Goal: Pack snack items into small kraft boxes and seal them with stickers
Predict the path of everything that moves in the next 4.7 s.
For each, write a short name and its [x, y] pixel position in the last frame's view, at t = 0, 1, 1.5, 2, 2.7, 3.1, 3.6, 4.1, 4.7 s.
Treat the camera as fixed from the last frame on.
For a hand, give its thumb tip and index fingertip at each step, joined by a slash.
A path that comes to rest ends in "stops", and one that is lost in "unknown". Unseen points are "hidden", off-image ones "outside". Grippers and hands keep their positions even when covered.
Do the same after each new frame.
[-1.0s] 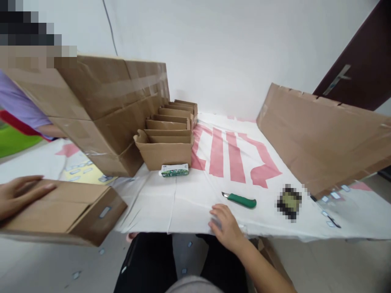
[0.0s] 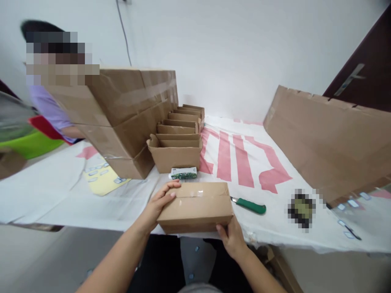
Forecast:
small kraft box with taped flaps: [195, 207] [190, 213] [190, 216] [190, 214] [190, 212] [188, 212] [190, 210] [189, 212] [190, 216]
green utility knife: [249, 205] [212, 185] [187, 192] [210, 191] [217, 192] [249, 181] [242, 204] [246, 208] [246, 208]
left hand: [176, 191]/[179, 187] [167, 208]/[172, 189] [167, 208]/[172, 190] [168, 206]/[173, 189] [167, 206]/[173, 190] [166, 205]/[172, 189] [165, 205]/[169, 178] [165, 204]/[170, 178] [167, 195]/[175, 187]
right hand: [218, 224]/[226, 203] [219, 188]/[214, 180] [191, 192]/[184, 190] [212, 191]/[212, 191] [219, 192]/[219, 191] [251, 184]/[246, 181] [240, 201]/[237, 192] [218, 198]/[213, 184] [221, 191]/[216, 184]

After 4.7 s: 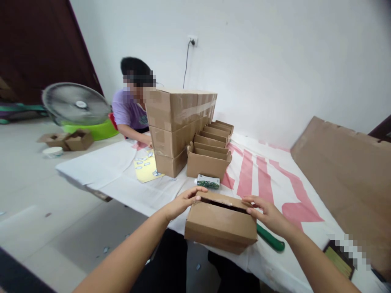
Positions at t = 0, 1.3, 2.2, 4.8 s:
small kraft box with taped flaps: [221, 221] [219, 218] [216, 217] [223, 237]
left hand: [202, 196]/[207, 191] [202, 196]/[205, 191] [203, 198]/[203, 191] [202, 255]/[209, 226]
right hand: [248, 208]/[242, 200] [275, 271]/[269, 273] outside [281, 254]/[275, 244]

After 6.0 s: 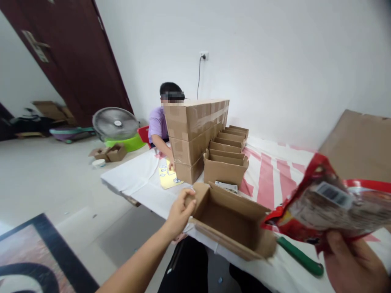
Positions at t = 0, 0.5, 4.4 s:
small kraft box with taped flaps: [231, 221] [224, 169] [224, 169]
red snack bag: [258, 230] [276, 232] [231, 154]
left hand: [195, 199]/[194, 195] [175, 209]/[162, 193] [228, 154]/[222, 154]

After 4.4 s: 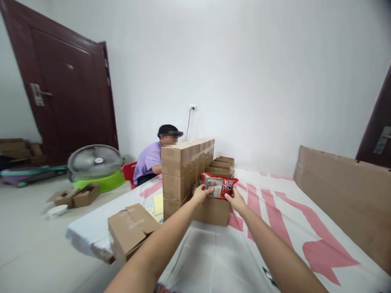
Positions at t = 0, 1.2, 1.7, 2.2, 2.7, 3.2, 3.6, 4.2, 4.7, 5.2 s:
small kraft box with taped flaps: [133, 234] [133, 234] [149, 250] [227, 260] [223, 259] [220, 263] [222, 261] [223, 259] stops
green utility knife: [271, 278] [271, 278] [271, 278] [271, 278] [265, 248] [202, 227] [226, 234] [262, 246] [277, 279] [298, 281]
red snack bag: [219, 186] [206, 217] stops
left hand: [216, 187]/[211, 187] [167, 209]/[167, 205] [158, 219]/[149, 212] [214, 239]/[210, 227] [204, 240]/[208, 232] [202, 244]/[207, 233] stops
right hand: [225, 193]/[226, 187] [221, 259]/[217, 252] [221, 259]/[217, 253] [253, 247]/[251, 244] [283, 269]/[275, 255] [217, 241]/[204, 239] [242, 245]/[238, 254] [271, 251]/[261, 247] [273, 266]/[267, 261] [244, 245]/[244, 250]

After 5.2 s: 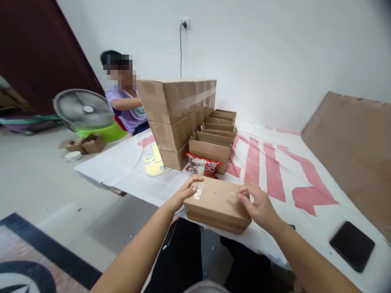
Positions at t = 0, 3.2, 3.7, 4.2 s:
small kraft box with taped flaps: [218, 205] [225, 211] [225, 209] hidden
purple tissue pack: hidden [230, 219] [227, 214] [230, 183]
left hand: [197, 188]/[201, 181] [194, 222]/[201, 219] [191, 220]/[197, 218] unknown
right hand: [239, 193]/[238, 197] [213, 214]/[205, 210] [232, 213]/[223, 205] [241, 186]/[236, 169]

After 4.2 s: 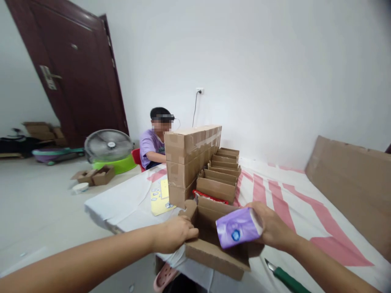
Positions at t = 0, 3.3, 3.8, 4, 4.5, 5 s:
small kraft box with taped flaps: [216, 188] hidden hidden hidden [222, 172] [222, 172]
purple tissue pack: [238, 227] [205, 233] [204, 231] [204, 231] [198, 225] [200, 224]

